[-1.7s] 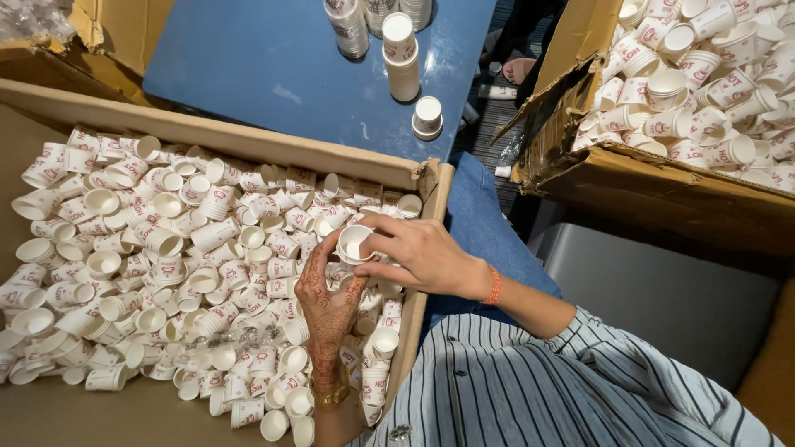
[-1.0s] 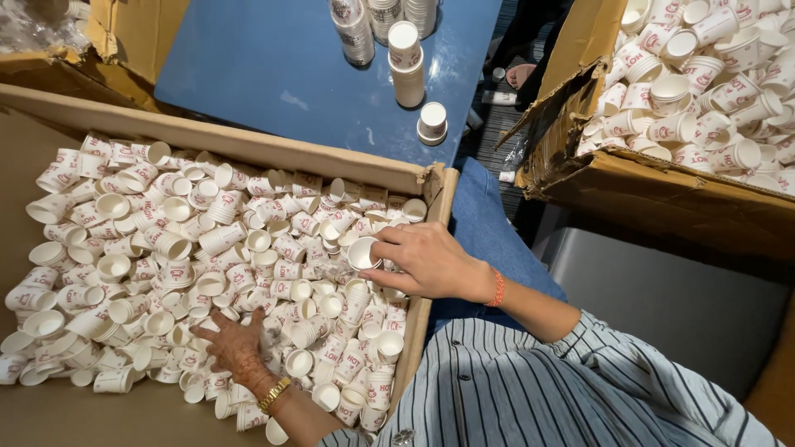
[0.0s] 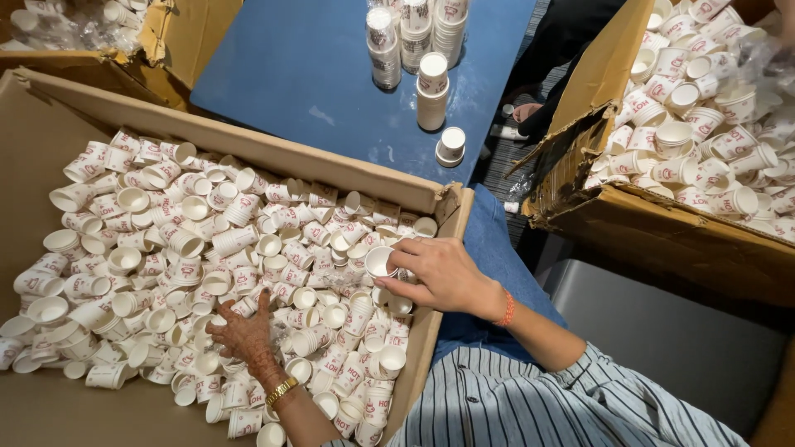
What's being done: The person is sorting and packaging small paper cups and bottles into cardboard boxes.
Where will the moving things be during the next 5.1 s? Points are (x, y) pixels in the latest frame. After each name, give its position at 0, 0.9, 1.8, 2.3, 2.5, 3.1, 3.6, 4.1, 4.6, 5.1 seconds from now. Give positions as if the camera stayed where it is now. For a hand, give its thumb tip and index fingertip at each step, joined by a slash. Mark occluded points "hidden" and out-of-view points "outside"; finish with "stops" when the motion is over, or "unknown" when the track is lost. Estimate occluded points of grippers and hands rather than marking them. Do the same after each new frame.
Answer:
short stack of white paper cups: (383, 262) (385, 262) (382, 269) (370, 273) (377, 265) (470, 138) (444, 141) hidden hidden hidden
white printed paper cup: hidden hidden (226, 300) (255, 262) (256, 280) (262, 264) (365, 210) (463, 136) (442, 143) (442, 143)
clear crumpled plastic wrapper: (292, 329) (292, 329) (256, 305) (257, 318) stops
left hand: (268, 296)/(230, 304) (247, 307)/(229, 307) (242, 297)/(194, 292) (253, 282)/(233, 270) (281, 276)/(240, 263) (279, 267)/(255, 252) (375, 223)/(361, 205) (471, 152)/(449, 135) (408, 166)/(381, 140) (242, 345)/(207, 348)
right hand: (381, 284)/(398, 272) (384, 282)/(400, 270) (383, 289)/(399, 276) (373, 290)/(388, 278) (379, 282)/(395, 268) (458, 154)/(476, 119) (438, 180)/(443, 113) (491, 226)/(503, 198) (485, 240)/(487, 218) (462, 260)/(463, 241)

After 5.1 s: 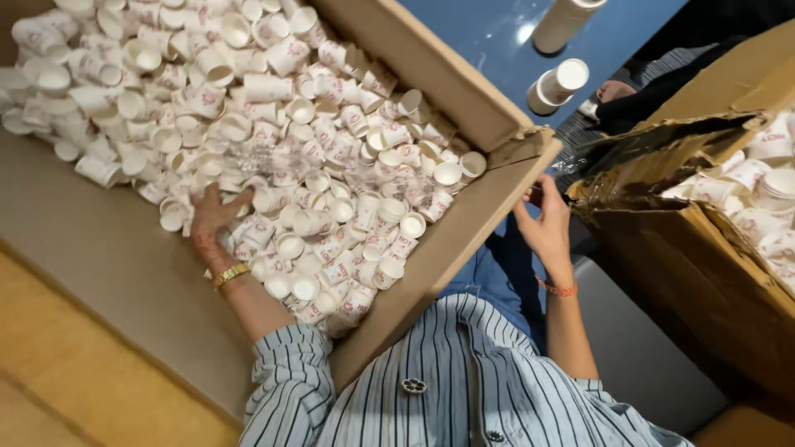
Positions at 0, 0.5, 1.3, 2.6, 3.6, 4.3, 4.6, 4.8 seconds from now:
clear crumpled plastic wrapper: (276, 161) (276, 161) (272, 144) (307, 171) stops
left hand: (251, 196)/(214, 185) (269, 198)/(229, 179) (312, 157)/(260, 126) (250, 195)/(233, 196) (223, 162)/(188, 143) (361, 164)/(345, 127) (320, 62)/(306, 32) (315, 74)/(283, 50)
right hand: (513, 198)/(523, 180) (502, 208)/(510, 182) (509, 175)/(514, 172) (476, 209)/(484, 184) (468, 216)/(474, 208) (469, 218)/(475, 197) stops

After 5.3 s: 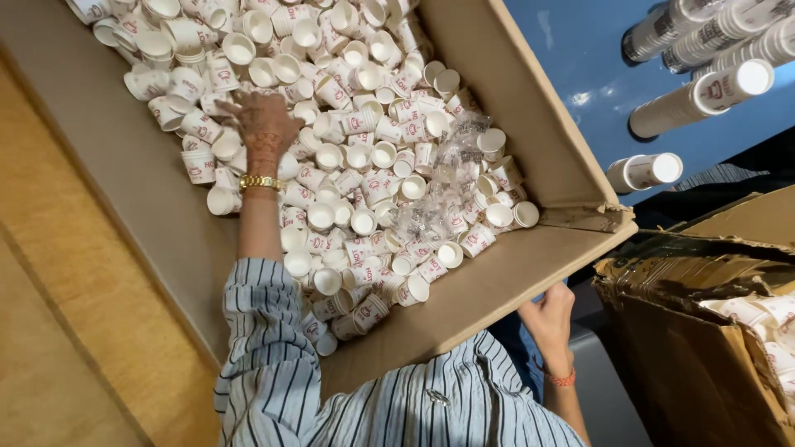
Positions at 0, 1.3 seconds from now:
left hand: (298, 129)/(277, 108) (416, 203)/(402, 132)

